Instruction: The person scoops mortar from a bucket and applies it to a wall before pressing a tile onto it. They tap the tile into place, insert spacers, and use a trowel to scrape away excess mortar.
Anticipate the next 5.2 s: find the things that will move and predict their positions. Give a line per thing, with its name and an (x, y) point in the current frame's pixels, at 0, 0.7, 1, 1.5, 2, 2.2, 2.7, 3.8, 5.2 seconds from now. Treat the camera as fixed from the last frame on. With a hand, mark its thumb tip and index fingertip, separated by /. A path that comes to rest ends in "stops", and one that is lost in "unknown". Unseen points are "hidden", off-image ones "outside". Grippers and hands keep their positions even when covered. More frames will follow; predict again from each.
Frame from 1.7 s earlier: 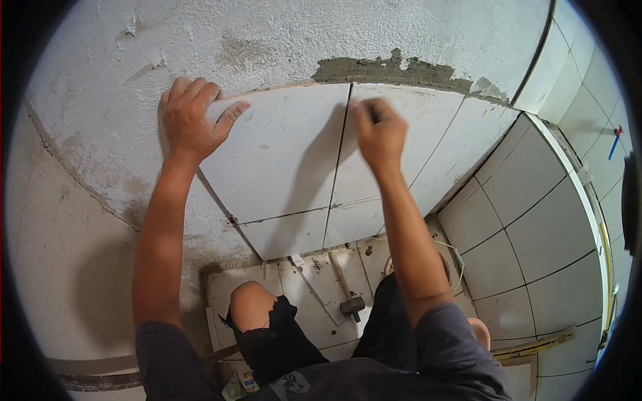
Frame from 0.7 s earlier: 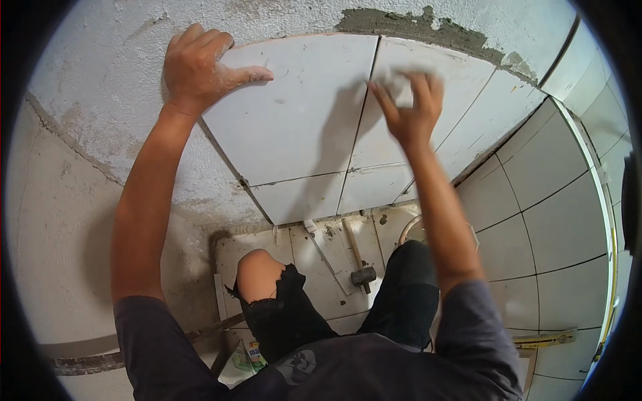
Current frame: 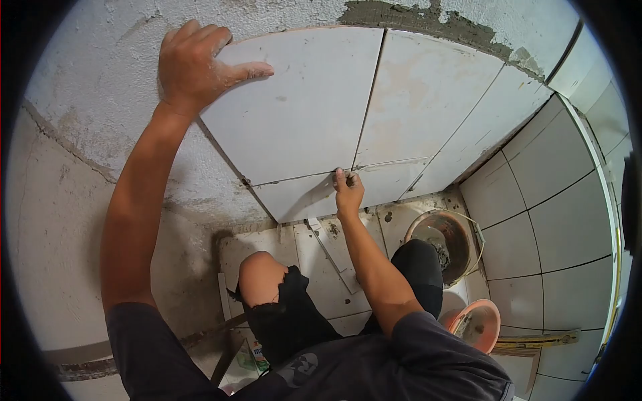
left hand: (263, 76)/(226, 46) (259, 76)/(229, 46) (260, 76)/(228, 42) (259, 73)/(225, 45) (258, 79)/(217, 54) (256, 81)/(220, 51) (251, 78)/(225, 38) (210, 85)/(180, 65) (177, 82)/(159, 65)
right hand: (338, 169)/(339, 177) (341, 170)/(339, 177) (340, 169)/(339, 177) (410, 195)/(405, 195) (370, 203)/(375, 201) (300, 194)/(306, 192) (377, 206)/(378, 202) (376, 54)/(382, 22) (446, 263)/(447, 261)

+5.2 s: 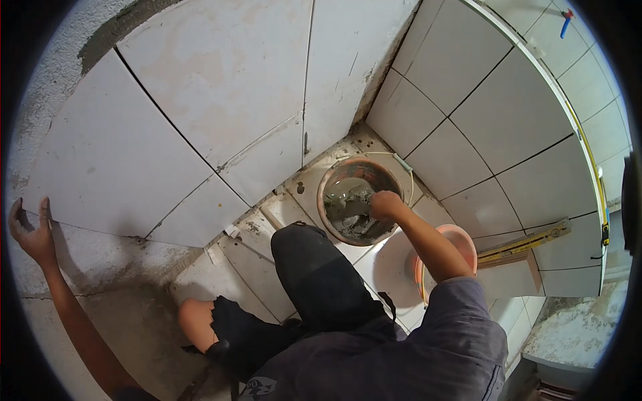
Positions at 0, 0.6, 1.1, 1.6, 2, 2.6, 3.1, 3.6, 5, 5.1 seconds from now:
metal putty knife (trowel): (361, 207) (375, 209) (347, 205) (372, 179) (185, 256) (163, 265) (165, 284) (144, 257) (152, 280) (150, 285)
left hand: (36, 200)/(20, 197) (32, 220)/(23, 206) (36, 204)/(24, 201) (50, 196)/(26, 195) (52, 208)/(23, 204) (53, 215)/(25, 205) (53, 214)/(26, 206) (53, 216)/(25, 207) (53, 211)/(25, 201) (54, 211)/(25, 201)
right hand: (376, 213)/(377, 210) (388, 198)/(387, 196) (360, 213)/(359, 211) (380, 187)/(374, 176) (206, 261)/(204, 255) (166, 266)/(172, 272) (166, 289)/(173, 293) (146, 258)/(153, 263) (149, 278)/(155, 287) (145, 283)/(152, 292)

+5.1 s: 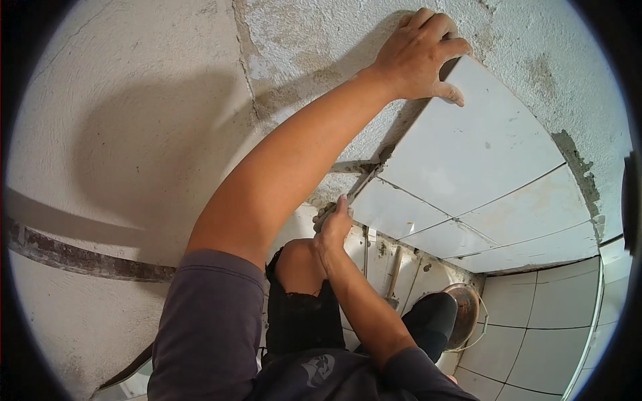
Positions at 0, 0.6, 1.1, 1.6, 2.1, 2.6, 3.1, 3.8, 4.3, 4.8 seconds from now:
metal putty knife (trowel): (345, 203) (397, 190) (354, 206) (361, 197) (381, 181) (386, 196) (362, 201) (346, 211) (377, 221) (363, 204)
right hand: (345, 196)/(335, 206) (399, 195)/(389, 204) (350, 208)/(348, 215) (352, 198)/(357, 208) (377, 179)/(374, 195) (393, 200)/(382, 208) (361, 206)/(357, 216) (351, 213)/(345, 223) (379, 226)/(374, 233) (359, 207)/(355, 216)

